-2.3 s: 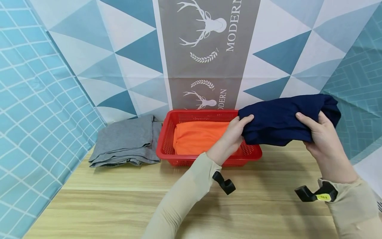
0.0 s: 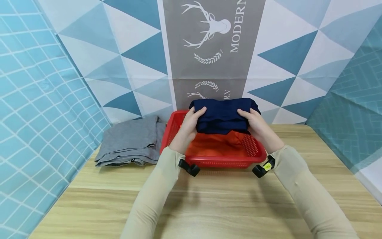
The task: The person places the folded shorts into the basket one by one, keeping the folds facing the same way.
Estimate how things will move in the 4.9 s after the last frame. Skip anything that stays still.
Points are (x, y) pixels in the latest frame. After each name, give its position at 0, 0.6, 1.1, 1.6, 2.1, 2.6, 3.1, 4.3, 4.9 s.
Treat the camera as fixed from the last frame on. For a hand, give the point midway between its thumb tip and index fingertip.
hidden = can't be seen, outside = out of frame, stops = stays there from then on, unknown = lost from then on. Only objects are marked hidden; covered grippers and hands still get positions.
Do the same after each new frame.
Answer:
folded navy blue shorts: (223, 116) (216, 114) (215, 123) (215, 130) (214, 136) stops
left hand: (202, 106) (198, 106) (193, 113) (192, 122) (194, 132) (192, 139) (190, 135) (198, 144) (201, 145)
right hand: (235, 108) (229, 107) (225, 117) (224, 124) (224, 132) (228, 141) (234, 134) unknown

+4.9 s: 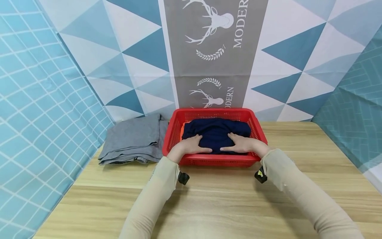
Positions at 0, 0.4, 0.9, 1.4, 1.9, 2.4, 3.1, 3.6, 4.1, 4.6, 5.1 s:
left hand: (203, 143) (202, 144) (194, 139) (189, 133) (180, 129) (158, 124) (134, 123) (123, 128) (117, 135) (109, 139) (110, 143)
right hand: (222, 142) (220, 141) (212, 139) (202, 137) (196, 137) (189, 142) (170, 155) (157, 170) (152, 168) (151, 160) (154, 152)

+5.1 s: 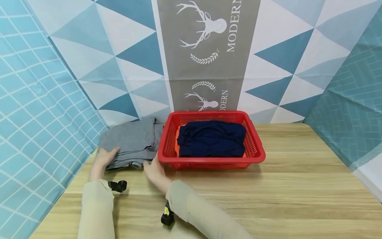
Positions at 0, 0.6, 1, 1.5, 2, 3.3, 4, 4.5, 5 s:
folded gray shorts: (130, 143) (131, 143) (130, 148) (130, 149) (129, 151) (128, 153) (121, 154) (115, 154) (114, 149)
left hand: (103, 148) (108, 150) (109, 153) (108, 154) (105, 154) (105, 152) (95, 142) (89, 139) (86, 135)
right hand: (149, 155) (144, 154) (145, 154) (144, 160) (142, 162) (141, 157) (133, 155) (131, 147) (132, 138)

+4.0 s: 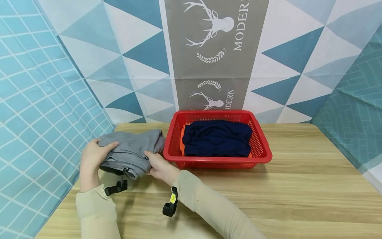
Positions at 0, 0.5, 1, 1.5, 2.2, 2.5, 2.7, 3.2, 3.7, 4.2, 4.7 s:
folded gray shorts: (130, 153) (124, 151) (124, 146) (124, 140) (132, 133) (137, 130) (143, 129) (160, 123) (179, 121) (199, 118) (208, 113)
left hand: (102, 140) (96, 137) (94, 133) (92, 130) (99, 123) (104, 121) (111, 120) (128, 114) (151, 114) (173, 113) (183, 110)
right hand: (139, 153) (137, 146) (138, 137) (139, 129) (149, 120) (153, 117) (159, 116) (174, 110) (194, 109) (214, 106) (223, 102)

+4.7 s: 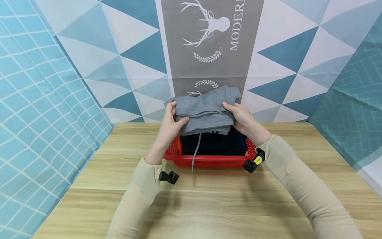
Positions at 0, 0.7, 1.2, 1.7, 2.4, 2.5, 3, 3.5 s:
folded gray shorts: (204, 112) (212, 115) (211, 128) (212, 131) stops
left hand: (180, 109) (189, 116) (189, 127) (190, 128) (190, 127) (193, 128) (196, 134) unknown
right hand: (219, 101) (225, 108) (224, 122) (226, 128) (235, 125) (233, 122) (224, 129) unknown

